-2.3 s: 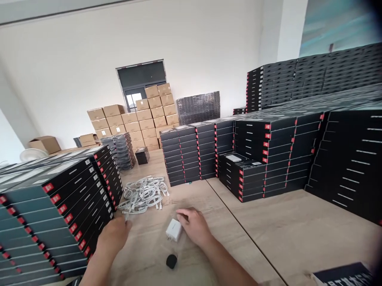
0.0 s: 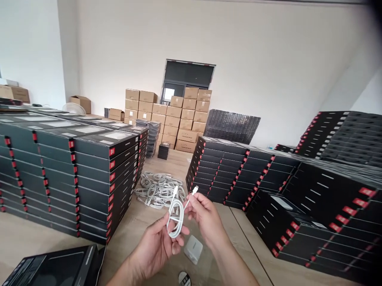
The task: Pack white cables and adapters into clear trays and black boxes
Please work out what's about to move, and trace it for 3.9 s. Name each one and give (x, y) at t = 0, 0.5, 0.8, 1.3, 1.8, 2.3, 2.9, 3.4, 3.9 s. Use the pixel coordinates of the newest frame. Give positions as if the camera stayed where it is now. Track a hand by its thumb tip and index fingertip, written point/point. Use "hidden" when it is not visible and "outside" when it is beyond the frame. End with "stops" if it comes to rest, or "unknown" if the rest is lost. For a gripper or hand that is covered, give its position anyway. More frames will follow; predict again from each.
coiled white cable: (175, 218) (174, 217) (175, 219) (171, 218) (158, 207) (169, 217) (168, 218) (165, 216) (171, 217)
left hand: (171, 211)/(178, 223) (170, 212)/(172, 227) (169, 212)/(168, 231) (169, 210)/(166, 228) (166, 209)/(161, 217) (176, 220)/(167, 223) (178, 223)/(175, 219) (175, 221)/(173, 217) (178, 222)/(175, 228)
right hand: (189, 194)/(187, 202) (187, 198)/(186, 204) (185, 216)/(184, 225) (177, 211)/(172, 204) (184, 208)/(185, 215) (184, 212)/(181, 217) (173, 208)/(173, 216) (169, 208)/(169, 216) (173, 202)/(170, 200)

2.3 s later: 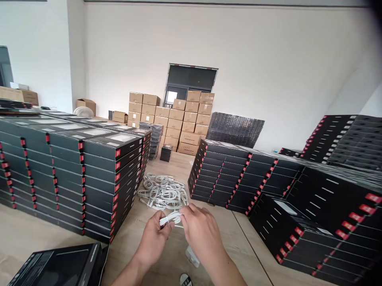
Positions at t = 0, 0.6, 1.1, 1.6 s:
left hand: (178, 222)/(169, 224) (179, 224)/(177, 221) (177, 222)/(174, 218) (179, 223)/(177, 229)
right hand: (185, 213)/(183, 219) (175, 209)/(175, 218) (171, 209)/(171, 217) (175, 203)/(172, 201)

